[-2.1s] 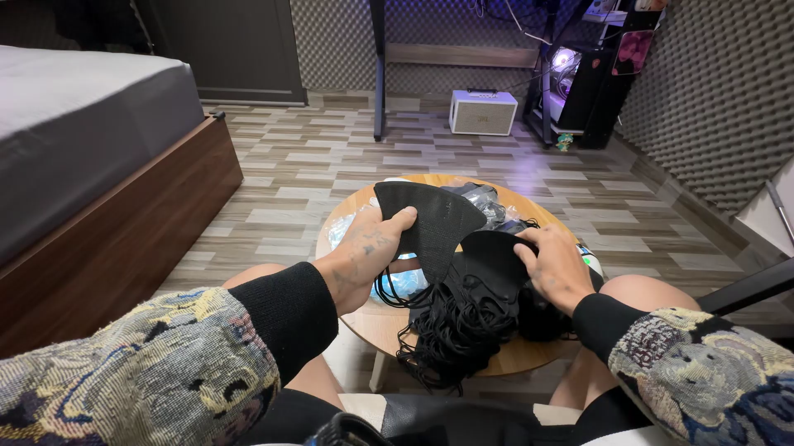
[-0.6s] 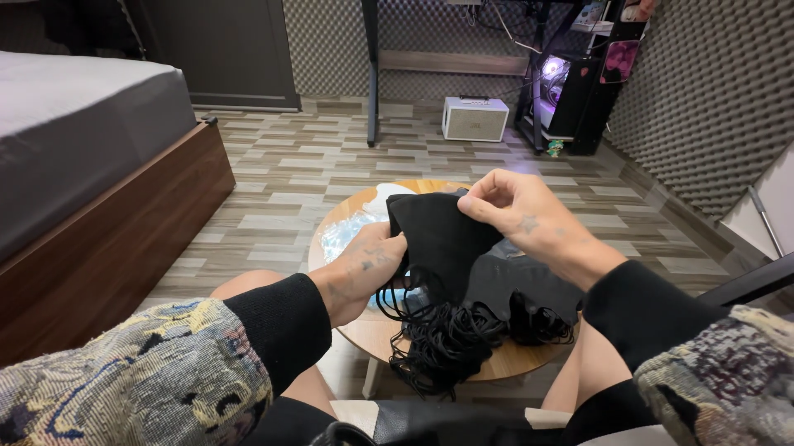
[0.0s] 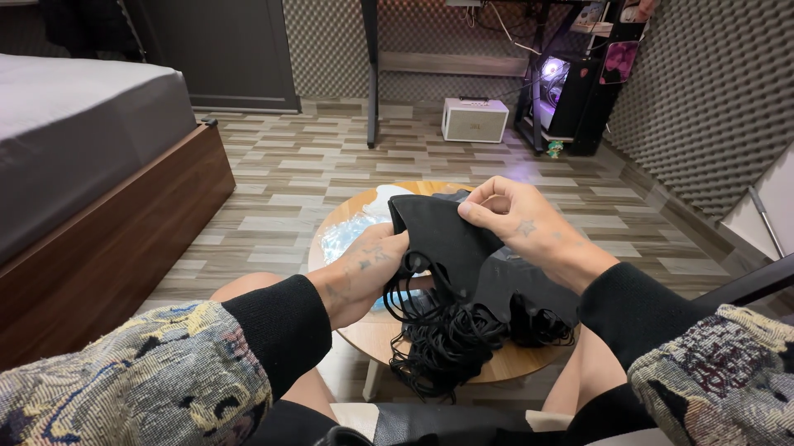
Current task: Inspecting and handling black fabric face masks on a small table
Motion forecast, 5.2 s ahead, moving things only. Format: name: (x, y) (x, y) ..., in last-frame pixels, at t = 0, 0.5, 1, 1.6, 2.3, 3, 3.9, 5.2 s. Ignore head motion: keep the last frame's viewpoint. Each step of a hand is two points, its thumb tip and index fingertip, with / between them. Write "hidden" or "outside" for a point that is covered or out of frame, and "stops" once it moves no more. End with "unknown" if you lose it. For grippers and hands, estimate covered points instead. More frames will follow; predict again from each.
stack of black face masks: (440, 235) (443, 235) (452, 233) (448, 237) (430, 227) (427, 227) (420, 225) (432, 230)
black fabric face mask: hidden hidden hidden hidden (479, 283) (484, 273) (518, 208) (445, 234)
left hand: (448, 218)/(448, 244) (430, 202)/(443, 232) (413, 185)/(418, 181) (457, 220)/(458, 239) (424, 216)/(427, 234) (422, 217)/(424, 234) (412, 219)/(413, 229) (459, 216)/(454, 243)
right hand: (461, 212)/(465, 209) (462, 194)/(459, 204) (462, 204)/(451, 219) (457, 200)/(453, 209) (488, 293)/(497, 261) (500, 259)/(503, 253) (551, 194)/(544, 190) (463, 213)/(470, 211)

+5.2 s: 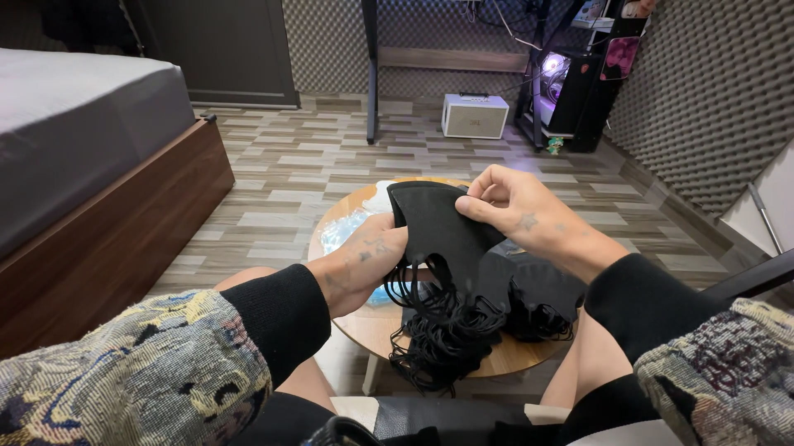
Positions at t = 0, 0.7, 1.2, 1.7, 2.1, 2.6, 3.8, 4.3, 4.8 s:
stack of black face masks: (432, 223) (451, 225) (454, 221) (456, 219) (459, 223) (450, 233) (418, 223) stops
black fabric face mask: (472, 276) (472, 276) (472, 276) (472, 276) (472, 276) (472, 276) (472, 276) (479, 262) (498, 239)
left hand: (459, 209)/(454, 236) (430, 169)/(446, 213) (414, 172)/(417, 175) (426, 175)/(431, 188) (442, 178)/(448, 201) (449, 220)/(452, 242) (410, 211)/(411, 225) (411, 212)/(412, 228) (404, 209)/(405, 224)
right hand: (463, 206)/(470, 204) (471, 189)/(467, 204) (462, 198)/(455, 214) (463, 194)/(460, 210) (470, 197)/(466, 213) (454, 197)/(450, 211) (489, 273)/(499, 249) (499, 258)/(503, 245) (527, 218)/(520, 207)

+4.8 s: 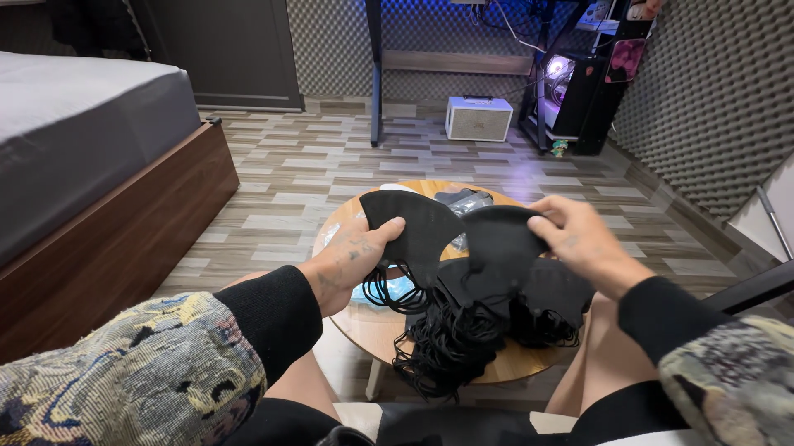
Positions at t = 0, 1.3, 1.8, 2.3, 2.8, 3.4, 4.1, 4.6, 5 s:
stack of black face masks: (417, 227) (432, 235) (449, 237) (455, 226) (454, 224) (431, 219) (427, 220) (425, 220) (415, 224)
black fabric face mask: (502, 244) (445, 237) hidden hidden hidden hidden hidden hidden hidden
black fabric face mask: hidden hidden hidden hidden hidden (476, 279) (476, 279) (481, 267) (519, 237)
left hand: (408, 215)/(409, 229) (450, 201)/(449, 240) (446, 202)/(441, 234) (415, 174)/(421, 171) (426, 161)/(442, 190) (424, 209)/(423, 225) (413, 210)/(413, 224) stops
right hand: (532, 223)/(524, 212) (457, 208)/(465, 209) (454, 196)/(453, 215) (467, 198)/(457, 213) (466, 195)/(456, 211) (482, 265)/(491, 253) (491, 283)/(507, 257) (503, 252)/(501, 246) (548, 220)/(535, 211)

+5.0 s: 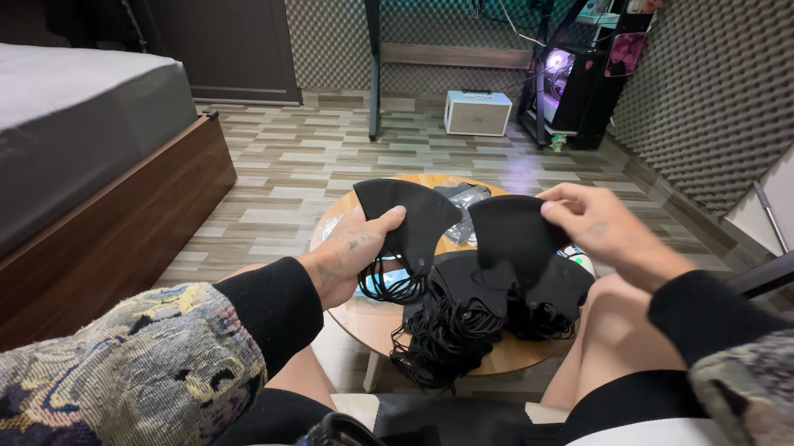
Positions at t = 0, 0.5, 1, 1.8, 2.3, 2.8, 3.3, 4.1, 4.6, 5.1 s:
stack of black face masks: (413, 218) (418, 219) (436, 223) (451, 223) (454, 224) (445, 224) (434, 220) (429, 219) (404, 213) (406, 214)
black fabric face mask: (516, 232) (439, 230) (446, 226) hidden hidden hidden hidden hidden hidden hidden
black fabric face mask: (471, 275) (471, 275) (471, 275) (471, 275) (471, 275) (471, 275) (471, 275) (479, 264) (544, 226) (537, 209)
left hand: (408, 206)/(406, 217) (414, 229)/(417, 241) (406, 162)/(450, 218) (450, 184)/(455, 218) (416, 163)/(422, 171) (442, 208)/(442, 223) (425, 208)/(428, 219) (423, 207)/(425, 217) (388, 205)/(399, 206) (392, 206)/(398, 208)
right hand: (545, 214)/(533, 206) (468, 201)/(470, 203) (469, 199)/(475, 197) (470, 182)/(461, 193) (468, 198)/(456, 209) (477, 188)/(465, 203) (485, 286)/(494, 255) (497, 251)/(505, 246) (572, 211)/(566, 210) (570, 199)/(564, 202)

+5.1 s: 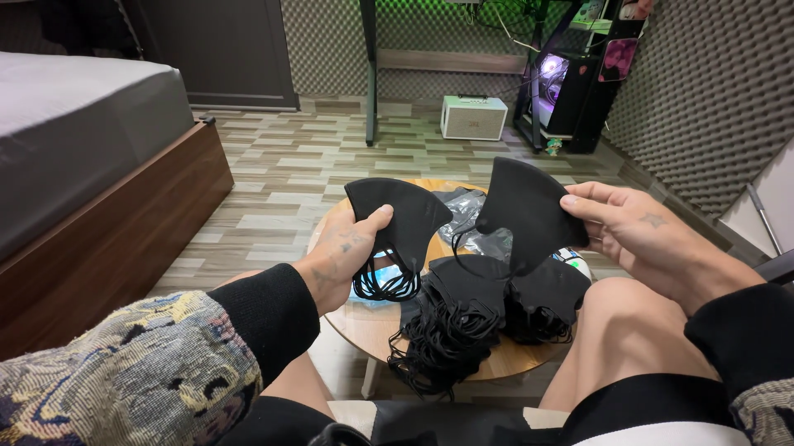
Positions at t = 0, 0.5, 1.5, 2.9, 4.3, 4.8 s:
stack of black face masks: (403, 218) (401, 217) (440, 227) (445, 233) (423, 224) (408, 219)
black fabric face mask: (530, 211) (479, 228) (450, 229) hidden hidden hidden
black fabric face mask: (469, 279) hidden hidden hidden (478, 269) (521, 224)
left hand: (389, 210)/(395, 212) (404, 216)/(404, 224) (405, 165)/(460, 217) (453, 219)/(448, 234) (419, 215)/(419, 226) (406, 208)/(404, 217)
right hand: (565, 202)/(559, 205) (516, 200)/(506, 212) (472, 201)/(480, 198) (455, 194)/(445, 209) (499, 251)/(496, 246) (551, 202)/(538, 191)

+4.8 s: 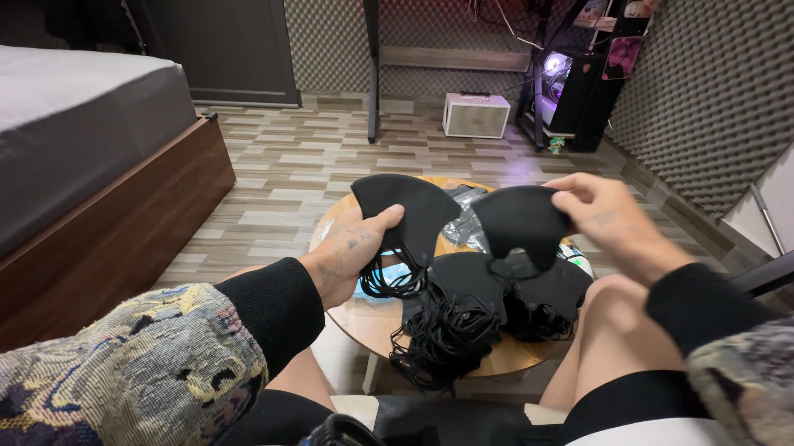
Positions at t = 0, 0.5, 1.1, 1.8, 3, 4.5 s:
stack of black face masks: (411, 216) (412, 216) (439, 225) (455, 218) (430, 229) (397, 218)
black fabric face mask: (524, 222) (444, 224) (449, 222) hidden hidden hidden
black fabric face mask: (469, 275) (469, 275) (469, 275) (469, 275) (469, 275) (471, 244)
left hand: (409, 205)/(407, 214) (418, 221)/(417, 228) (445, 187)/(446, 220) (425, 161)/(428, 166) (421, 220)/(423, 235) (410, 220)/(407, 233)
right hand: (554, 200)/(541, 188) (473, 195)/(478, 203) (472, 197)/(473, 186) (470, 189)/(466, 215) (475, 292)/(479, 263) (494, 197)/(488, 197)

